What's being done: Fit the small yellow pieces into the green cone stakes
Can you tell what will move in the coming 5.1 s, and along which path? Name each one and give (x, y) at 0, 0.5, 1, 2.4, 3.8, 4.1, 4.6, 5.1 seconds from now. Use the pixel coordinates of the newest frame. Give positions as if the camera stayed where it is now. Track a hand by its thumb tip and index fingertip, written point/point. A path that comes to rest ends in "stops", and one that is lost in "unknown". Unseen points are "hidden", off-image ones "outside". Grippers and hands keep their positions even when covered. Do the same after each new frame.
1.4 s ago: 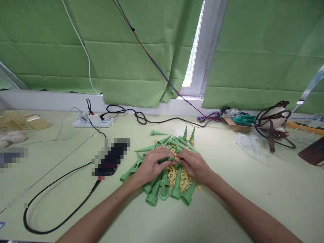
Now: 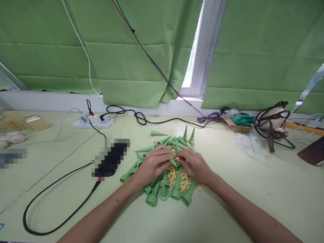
green cone stake: (173, 162) (172, 161) (172, 162) (200, 141) (198, 138) stops
right hand: (179, 159)/(177, 160) (179, 160)/(176, 160) (179, 160)/(176, 160) (201, 135)/(201, 139) (197, 135)/(198, 138) (196, 135)/(197, 138) (194, 136)/(196, 140) (195, 136)/(198, 142)

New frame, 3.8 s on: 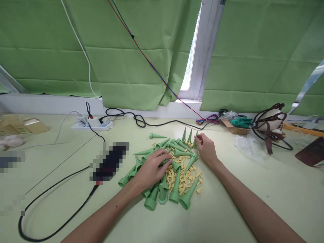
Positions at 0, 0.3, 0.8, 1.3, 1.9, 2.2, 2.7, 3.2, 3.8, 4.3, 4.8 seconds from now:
green cone stake: (163, 191) (163, 191) (163, 191) (163, 191) (163, 191) (163, 191) (163, 191) (162, 195) (176, 159) (175, 166) (168, 154)
left hand: (170, 160)/(174, 161) (171, 160)/(174, 161) (171, 160)/(174, 160) (171, 160)/(174, 160) (171, 160)/(174, 160) (168, 156)/(172, 156) (166, 153)/(169, 155) (166, 154)/(169, 156) (174, 162)/(177, 160) (177, 172)/(181, 165) (171, 161)/(168, 164)
right hand: (195, 137)/(196, 140) (195, 137)/(196, 140) (193, 138)/(195, 142) (194, 138)/(197, 144) (194, 136)/(199, 139) (189, 145)/(190, 149) (163, 190)/(163, 188) (164, 191)/(164, 193) (184, 153)/(184, 160) (179, 159)/(180, 164) (184, 153)/(183, 156)

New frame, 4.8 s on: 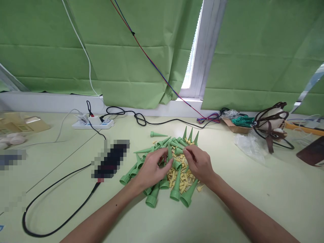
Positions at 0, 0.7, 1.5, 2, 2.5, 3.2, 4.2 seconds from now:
green cone stake: (169, 153) (162, 149) (164, 149) (166, 151) (167, 153) (171, 157) (176, 163)
left hand: (172, 159)/(169, 162) (166, 153)/(165, 149) (168, 153)/(167, 149) (169, 154)/(168, 157) (170, 153)/(165, 160) (173, 160)/(172, 162) (177, 167)/(175, 167)
right hand: (185, 151)/(184, 155) (173, 170)/(175, 171) (171, 175)/(174, 176) (172, 171)/(174, 175) (179, 155)/(179, 159) (181, 152)/(180, 155) (181, 158)/(181, 161)

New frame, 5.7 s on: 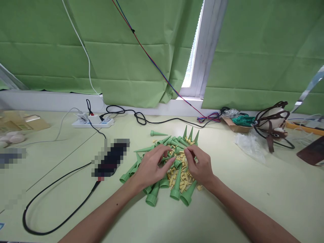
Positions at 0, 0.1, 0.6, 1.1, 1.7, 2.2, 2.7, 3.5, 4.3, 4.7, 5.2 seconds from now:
green cone stake: (170, 155) (171, 157) (170, 153) (168, 152) (169, 153) (170, 153) (171, 155) (174, 160) (177, 162) (178, 152) (177, 161)
small yellow piece: hidden hidden (183, 150) (177, 155) (176, 155) (175, 155) (176, 155) (176, 156) (178, 156) (183, 148) (181, 152)
left hand: (173, 159)/(173, 153) (175, 161)/(173, 157) (172, 155)/(166, 162) (171, 152)/(165, 159) (172, 154)/(166, 161) (172, 154)/(165, 161) (172, 157)/(167, 163) (173, 162)/(178, 161) (174, 163)/(180, 157) (170, 153)/(171, 156) (173, 154)/(167, 165)
right hand: (187, 151)/(185, 156) (188, 150)/(186, 155) (185, 152)/(183, 156) (180, 156)/(178, 160) (179, 156)/(178, 161) (179, 157)/(179, 162) (179, 156)/(180, 163) (178, 155)/(184, 165) (179, 152)/(182, 161) (184, 148)/(185, 155) (183, 151)/(182, 158)

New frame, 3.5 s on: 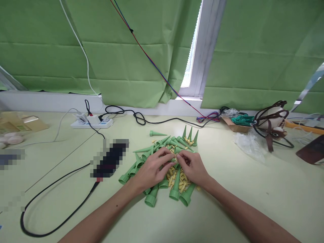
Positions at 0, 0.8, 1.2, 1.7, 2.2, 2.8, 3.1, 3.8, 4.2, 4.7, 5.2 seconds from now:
green cone stake: (174, 160) (176, 163) (177, 152) (176, 161) (175, 162) (174, 158) (175, 157) (176, 161) (173, 156) stops
small yellow piece: (176, 156) (177, 156) (182, 149) (180, 153) (179, 155) (180, 155) hidden hidden hidden (179, 156) (177, 156)
left hand: (173, 163)/(177, 161) (174, 164)/(179, 157) (169, 153)/(170, 156) (172, 154)/(166, 165) (175, 157)/(168, 164) (174, 160)/(167, 163) (174, 161)/(169, 162) (169, 160)/(176, 157) (165, 158)/(172, 153) (171, 151)/(164, 165) (173, 154)/(172, 162)
right hand: (177, 156)/(183, 165) (178, 152)/(181, 161) (183, 148)/(184, 156) (182, 151)/(182, 158) (182, 152)/(181, 158) (182, 153)/(182, 160) (182, 153)/(182, 161) (181, 153)/(183, 162) (181, 153)/(180, 159) stops

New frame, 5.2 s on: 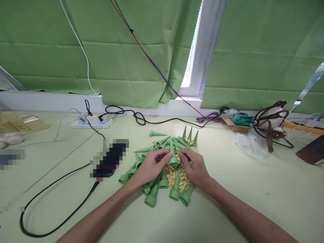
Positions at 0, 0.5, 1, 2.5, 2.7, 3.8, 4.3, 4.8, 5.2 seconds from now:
left hand: (173, 154)/(172, 162) (174, 157)/(172, 160) (173, 160)/(171, 161) (173, 154)/(164, 165) (173, 154)/(165, 164) (173, 161)/(173, 152) (171, 161)/(174, 154) (166, 161)/(175, 158) (169, 153)/(170, 155)

